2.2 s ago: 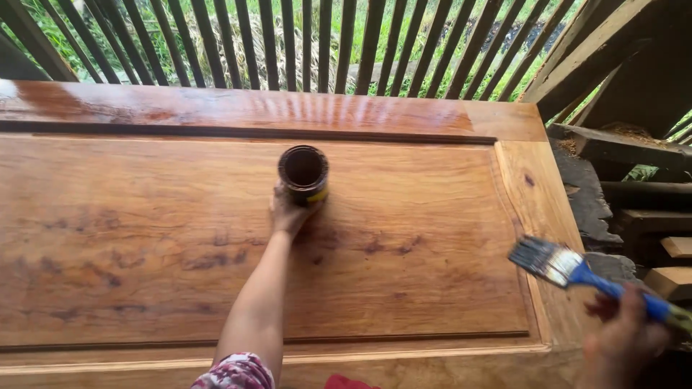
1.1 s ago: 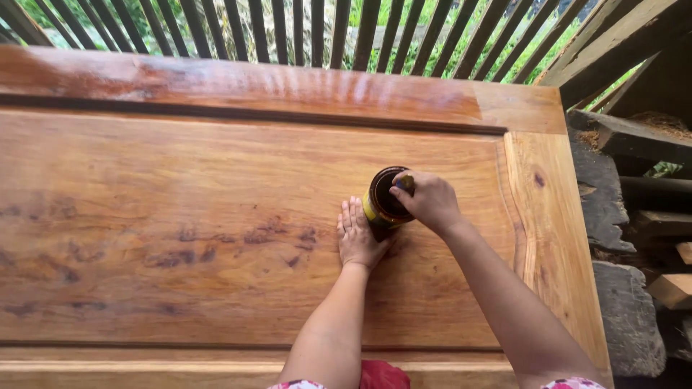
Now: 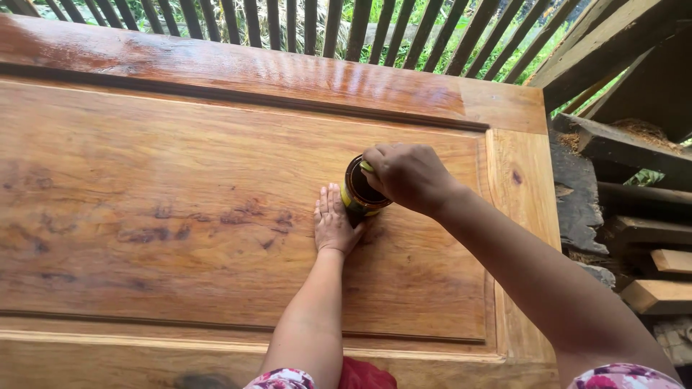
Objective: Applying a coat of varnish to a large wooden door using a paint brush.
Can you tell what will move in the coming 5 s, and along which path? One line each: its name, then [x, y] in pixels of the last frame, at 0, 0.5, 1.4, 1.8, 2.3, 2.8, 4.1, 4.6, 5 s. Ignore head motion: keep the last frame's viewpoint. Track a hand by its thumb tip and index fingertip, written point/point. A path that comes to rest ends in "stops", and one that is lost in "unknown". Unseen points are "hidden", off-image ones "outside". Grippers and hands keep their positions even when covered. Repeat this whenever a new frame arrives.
blue-handled paint brush: [368, 168] [432, 162] [571, 126] [523, 105] [586, 109] [575, 104] [559, 96] [546, 81] [524, 85]
left hand: [367, 222]/[333, 185] [365, 224]/[329, 186] [366, 226]/[330, 187] [365, 226]/[331, 188] [364, 225]/[331, 187] [358, 228]/[335, 200] [355, 225]/[342, 212] [354, 227]/[335, 201] [353, 228]/[333, 201]
right hand: [368, 176]/[377, 163] [455, 152]/[456, 150] [590, 116]/[598, 117] [543, 95]/[547, 98] [601, 98]/[606, 102] [593, 94]/[606, 95] [582, 89]/[600, 92] [566, 74]/[575, 79] [541, 76]/[549, 79]

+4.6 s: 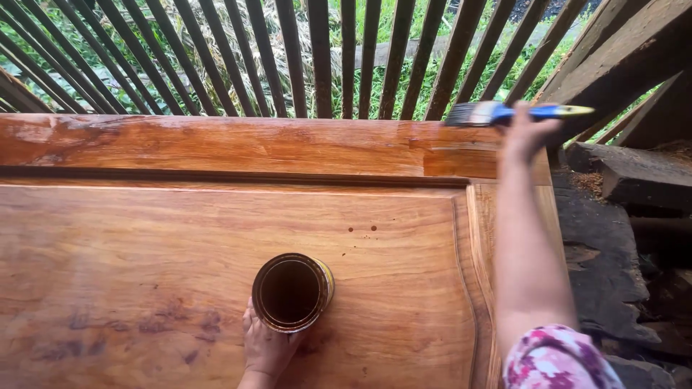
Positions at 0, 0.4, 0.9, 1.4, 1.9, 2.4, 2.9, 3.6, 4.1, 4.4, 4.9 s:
blue-handled paint brush: [508, 113] [485, 121] [452, 123] [569, 149] [458, 153] [456, 143] [530, 155] [613, 156] [563, 157] [536, 155] [583, 136]
right hand: [529, 104]/[544, 106] [501, 109]/[513, 110] [468, 108]/[481, 109] [589, 135]/[611, 134] [476, 136]/[488, 134] [465, 126]/[479, 125] [534, 139]/[548, 137] [626, 144]/[647, 139] [568, 143]/[584, 138] [551, 142]/[569, 138] [601, 118]/[624, 128]

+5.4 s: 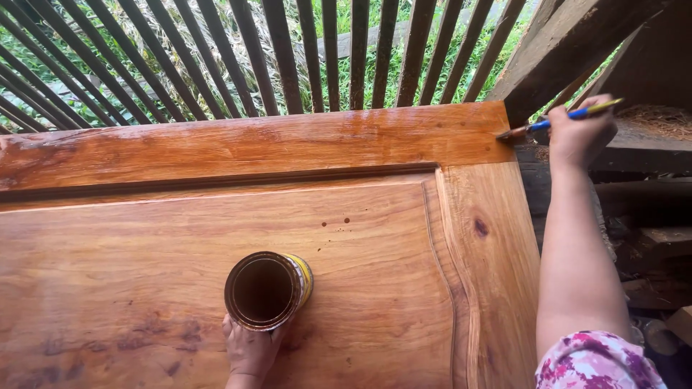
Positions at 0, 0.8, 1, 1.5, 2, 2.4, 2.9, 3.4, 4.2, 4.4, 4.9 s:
blue-handled paint brush: [546, 123] [497, 113] [525, 90] [301, 97] [500, 124] [376, 139] [409, 149] [373, 216] [443, 185] [400, 174] [461, 174]
left hand: [286, 317]/[273, 305] [290, 316]/[275, 304] [289, 318]/[270, 299] [291, 318]/[266, 293] [290, 317]/[259, 291] [292, 316]/[256, 284] [290, 314]/[249, 286] [297, 315]/[255, 287] [298, 316]/[253, 287] [300, 316]/[256, 287] [302, 317]/[259, 287]
right hand: [561, 106]/[577, 108] [510, 100]/[529, 98] [514, 82]/[532, 78] [309, 104]/[310, 102] [505, 108]/[515, 108] [373, 126]/[373, 131] [403, 137]/[409, 138] [375, 199]/[383, 193] [435, 175]/[442, 172] [392, 172]/[400, 166] [449, 170]/[463, 162]

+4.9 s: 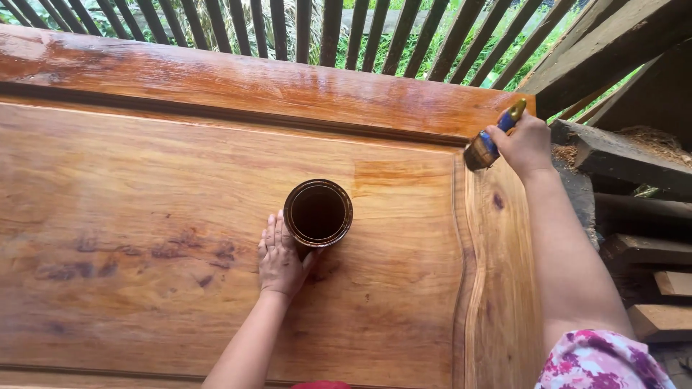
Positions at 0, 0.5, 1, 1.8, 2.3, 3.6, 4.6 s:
blue-handled paint brush: [493, 137] [497, 166] [481, 146] [489, 117] [420, 152] [338, 133] [468, 124]
right hand: [482, 131]/[497, 126] [488, 152]/[496, 152] [484, 129]/[493, 131] [496, 110]/[502, 116] [414, 154]/[420, 151] [339, 138]/[343, 132] [468, 109]/[470, 115]

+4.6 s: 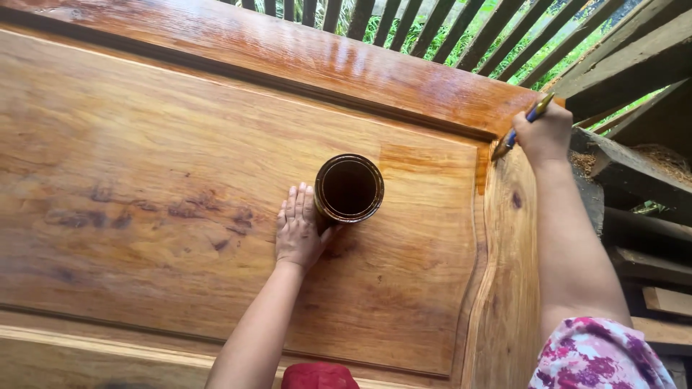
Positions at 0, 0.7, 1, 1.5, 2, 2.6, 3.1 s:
blue-handled paint brush: [517, 132] [492, 129] [485, 179] [501, 155] [521, 225] [538, 243] [545, 158]
right hand: [521, 116]/[522, 123] [488, 113]/[494, 112] [488, 174]/[490, 178] [499, 139]/[503, 141] [526, 218]/[535, 224] [538, 227]/[546, 236] [555, 144]/[563, 153]

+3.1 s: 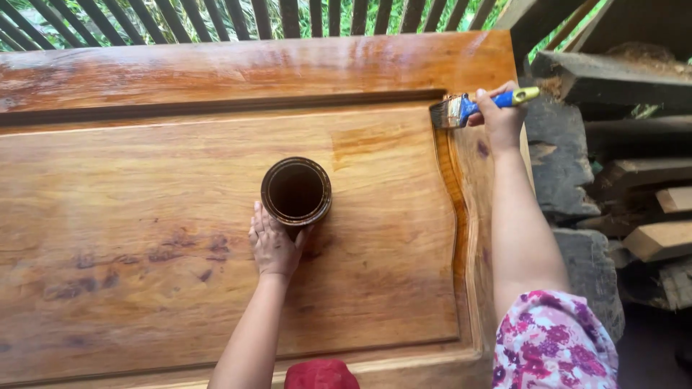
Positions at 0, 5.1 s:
blue-handled paint brush: [476, 106] [471, 79]
left hand: [309, 226]/[265, 200] outside
right hand: [481, 89]/[491, 96] [462, 77]/[477, 68]

